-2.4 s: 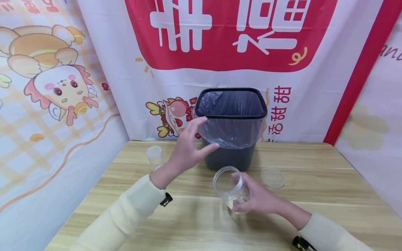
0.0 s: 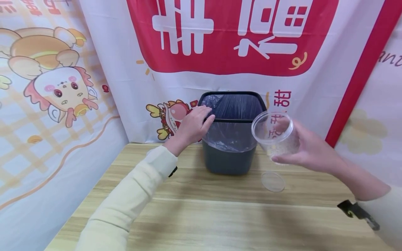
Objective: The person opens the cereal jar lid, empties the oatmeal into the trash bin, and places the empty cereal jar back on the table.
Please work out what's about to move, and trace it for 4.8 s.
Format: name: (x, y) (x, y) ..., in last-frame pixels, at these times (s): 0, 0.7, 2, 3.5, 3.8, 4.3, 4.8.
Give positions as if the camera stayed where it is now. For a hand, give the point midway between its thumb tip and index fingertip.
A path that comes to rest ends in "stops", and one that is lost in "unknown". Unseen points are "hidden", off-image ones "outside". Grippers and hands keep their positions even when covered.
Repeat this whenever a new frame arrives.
wide clear plastic jar: (276, 137) (271, 99) (254, 88) (242, 102) stops
right hand: (269, 141) (266, 104) (252, 91) (242, 99) stops

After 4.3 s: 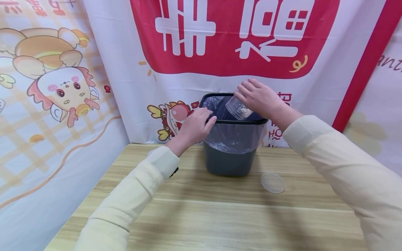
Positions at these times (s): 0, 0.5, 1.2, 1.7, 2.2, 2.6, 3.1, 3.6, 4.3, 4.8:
wide clear plastic jar: (244, 102) (243, 102) (243, 98) (243, 100) (245, 92) (245, 91) (248, 90) (246, 93) (244, 98) (246, 92)

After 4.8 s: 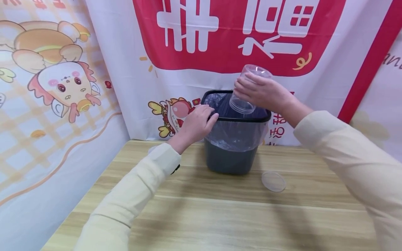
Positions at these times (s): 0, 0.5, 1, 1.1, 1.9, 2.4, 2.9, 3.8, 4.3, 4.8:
wide clear plastic jar: (249, 89) (254, 81) (260, 83) (262, 84) (279, 82) (301, 98) (307, 118) (305, 153) (299, 157) (298, 160)
right hand: (247, 90) (252, 80) (259, 80) (261, 81) (278, 85) (295, 99) (300, 117) (296, 145) (293, 152) (288, 156)

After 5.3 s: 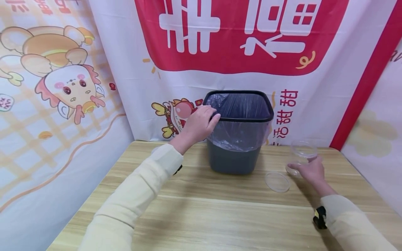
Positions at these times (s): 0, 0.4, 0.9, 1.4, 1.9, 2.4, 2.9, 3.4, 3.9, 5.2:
small lidded plastic jar of oatmeal: hidden hidden hidden hidden (163, 164) (163, 164) (163, 164) (161, 162) (161, 162) (173, 167)
left hand: (215, 114) (215, 114) (215, 114) (209, 108) (186, 113) (161, 130) (152, 147) (155, 158) (159, 162) (172, 168)
right hand: (292, 158) (292, 157) (293, 158) (298, 164) (300, 167) (302, 169) (295, 174) (280, 179) (272, 182) (251, 184)

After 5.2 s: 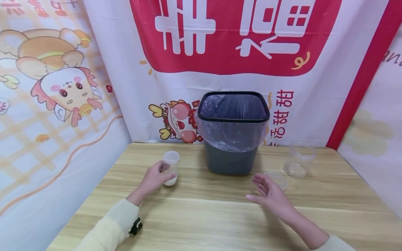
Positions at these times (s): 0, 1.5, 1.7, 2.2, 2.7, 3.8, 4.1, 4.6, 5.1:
small lidded plastic jar of oatmeal: (170, 168) (208, 185) (213, 185) (219, 188) (223, 191) (223, 199) (223, 199) (223, 191) (225, 192)
left hand: (170, 169) (205, 189) (210, 190) (216, 192) (220, 194) (223, 200) (223, 200) (222, 194) (223, 196)
right hand: (248, 184) (228, 182) stops

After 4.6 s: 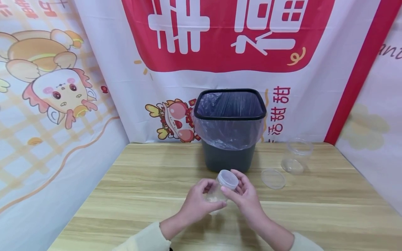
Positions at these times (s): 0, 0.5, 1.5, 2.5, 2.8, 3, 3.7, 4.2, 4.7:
small lidded plastic jar of oatmeal: (220, 190) (222, 192) (221, 198) (221, 193) (221, 195) (219, 196) (220, 194) (223, 194) (222, 197)

